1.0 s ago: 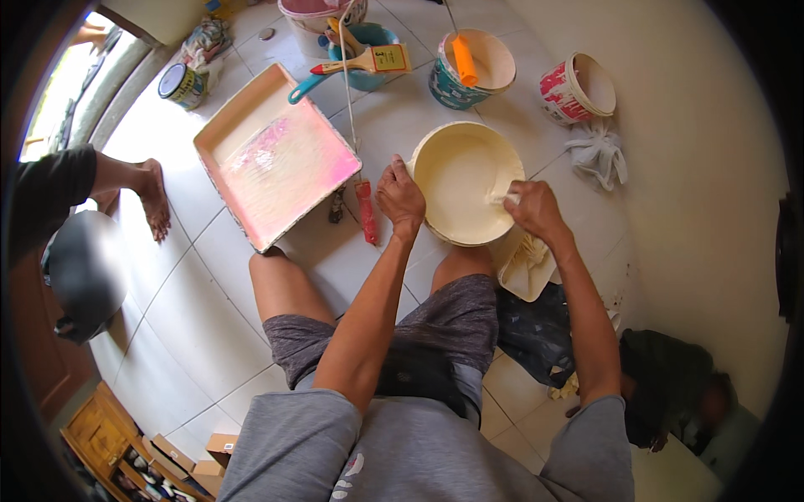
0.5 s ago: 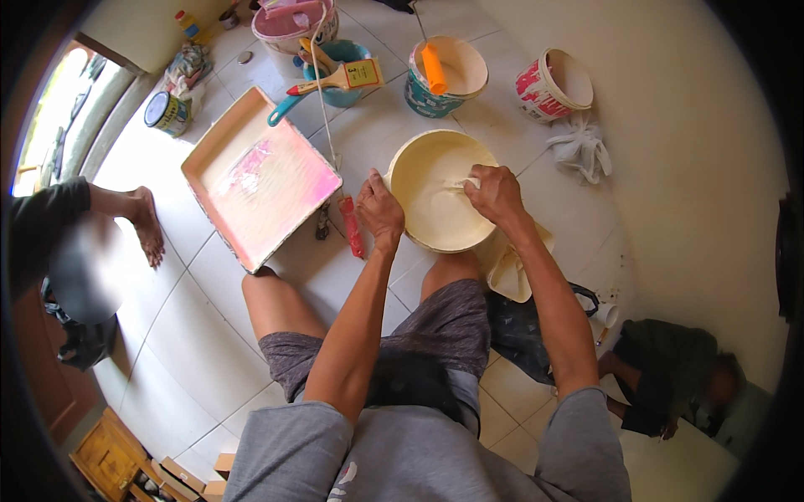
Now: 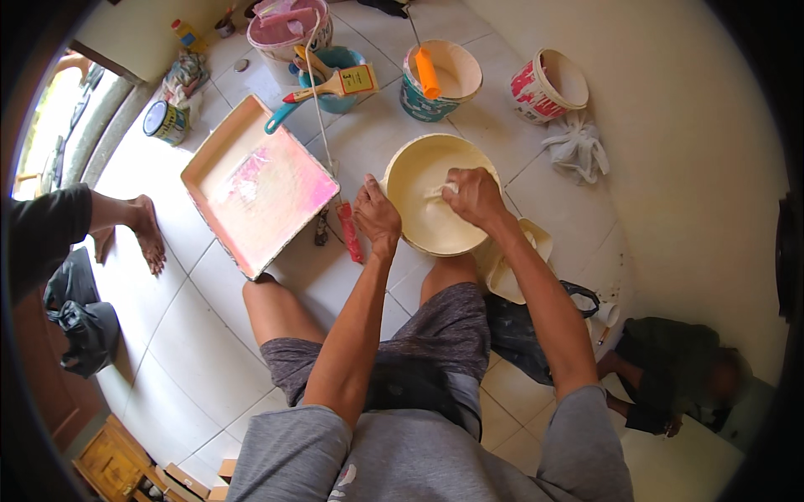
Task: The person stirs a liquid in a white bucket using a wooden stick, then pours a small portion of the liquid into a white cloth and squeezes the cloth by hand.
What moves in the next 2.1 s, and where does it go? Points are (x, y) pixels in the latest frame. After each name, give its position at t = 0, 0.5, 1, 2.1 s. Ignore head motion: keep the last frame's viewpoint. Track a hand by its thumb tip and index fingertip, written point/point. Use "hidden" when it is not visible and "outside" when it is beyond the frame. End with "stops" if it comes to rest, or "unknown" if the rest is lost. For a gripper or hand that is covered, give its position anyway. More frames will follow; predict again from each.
paint-coated wooden stirring stick: (441, 191) (443, 206) (465, 216) (480, 191)
right hand: (447, 193)/(453, 187) (451, 204)/(454, 197) (468, 213)/(473, 208) (481, 192)/(488, 188)

